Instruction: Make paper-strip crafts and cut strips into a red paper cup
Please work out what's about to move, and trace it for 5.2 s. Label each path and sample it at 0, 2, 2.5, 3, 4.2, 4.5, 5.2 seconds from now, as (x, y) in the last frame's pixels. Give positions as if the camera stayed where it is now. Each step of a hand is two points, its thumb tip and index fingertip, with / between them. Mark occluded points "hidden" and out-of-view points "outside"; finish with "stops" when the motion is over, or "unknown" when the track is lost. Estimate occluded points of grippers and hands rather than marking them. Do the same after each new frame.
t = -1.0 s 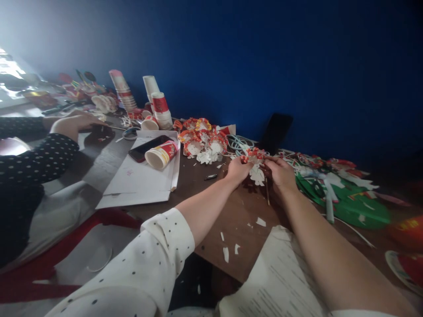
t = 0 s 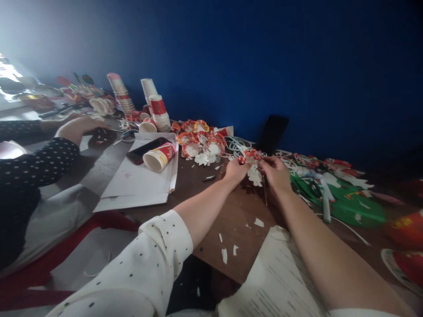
red and white paper flower craft on a stick: (254, 166) (257, 178) (255, 178) (257, 178) (254, 177) stops
right hand: (259, 160)/(262, 158) (251, 171)/(251, 170) (252, 171)/(249, 167) (253, 170)/(249, 169) stops

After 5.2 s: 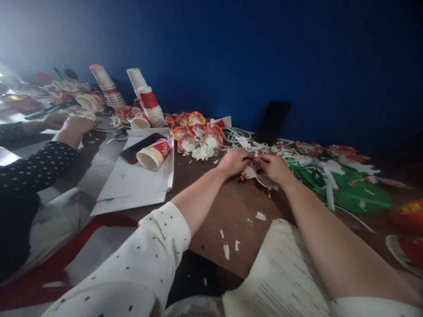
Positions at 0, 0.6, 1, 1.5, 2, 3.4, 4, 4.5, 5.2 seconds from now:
left hand: (250, 160)/(255, 158) (251, 161)/(252, 158) (250, 161)/(253, 158) (250, 163)/(254, 158) (249, 160)/(252, 157) (248, 160)/(251, 154) (246, 158)/(251, 151) (247, 159)/(252, 152) (254, 146)/(246, 137)
right hand: (254, 159)/(252, 163) (253, 159)/(251, 163) (254, 160)/(251, 164) (254, 162)/(251, 163) (254, 162)/(250, 160) (249, 163)/(248, 158) (246, 163)/(248, 156) (250, 162)/(249, 158) (259, 154)/(259, 152)

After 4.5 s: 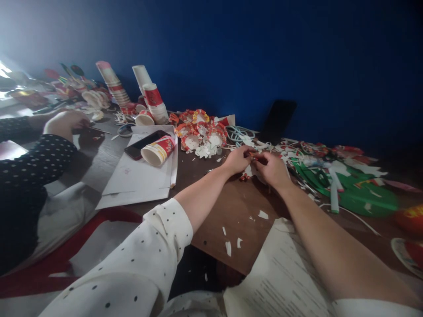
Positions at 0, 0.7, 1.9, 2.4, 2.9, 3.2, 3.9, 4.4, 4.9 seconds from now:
left hand: (250, 157)/(255, 151) (258, 145)/(249, 135) (256, 154)/(251, 146) (257, 155)/(254, 148) (255, 154)/(253, 149) (254, 154)/(250, 149) (253, 154)/(251, 149) (255, 155)/(252, 150) (256, 153)/(252, 152)
right hand: (254, 161)/(252, 157) (263, 153)/(263, 151) (262, 150)/(263, 147) (267, 150)/(264, 147) (265, 151)/(263, 146) (262, 152)/(261, 145) (262, 153)/(260, 145) (263, 152)/(261, 148) (264, 152)/(263, 150)

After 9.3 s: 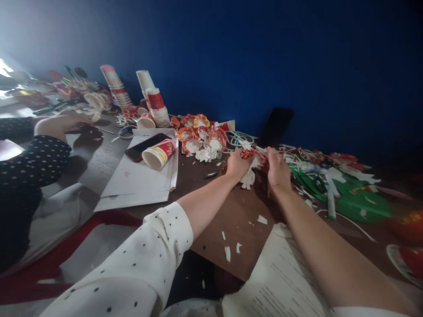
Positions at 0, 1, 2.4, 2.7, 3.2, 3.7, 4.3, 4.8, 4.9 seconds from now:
right hand: (274, 149)/(263, 150) (274, 149)/(262, 152) (262, 161)/(256, 152) (263, 160)/(258, 151) (263, 158)/(257, 153) (259, 158)/(257, 151) (259, 158)/(256, 155) (258, 159)/(258, 149) (256, 159)/(259, 147)

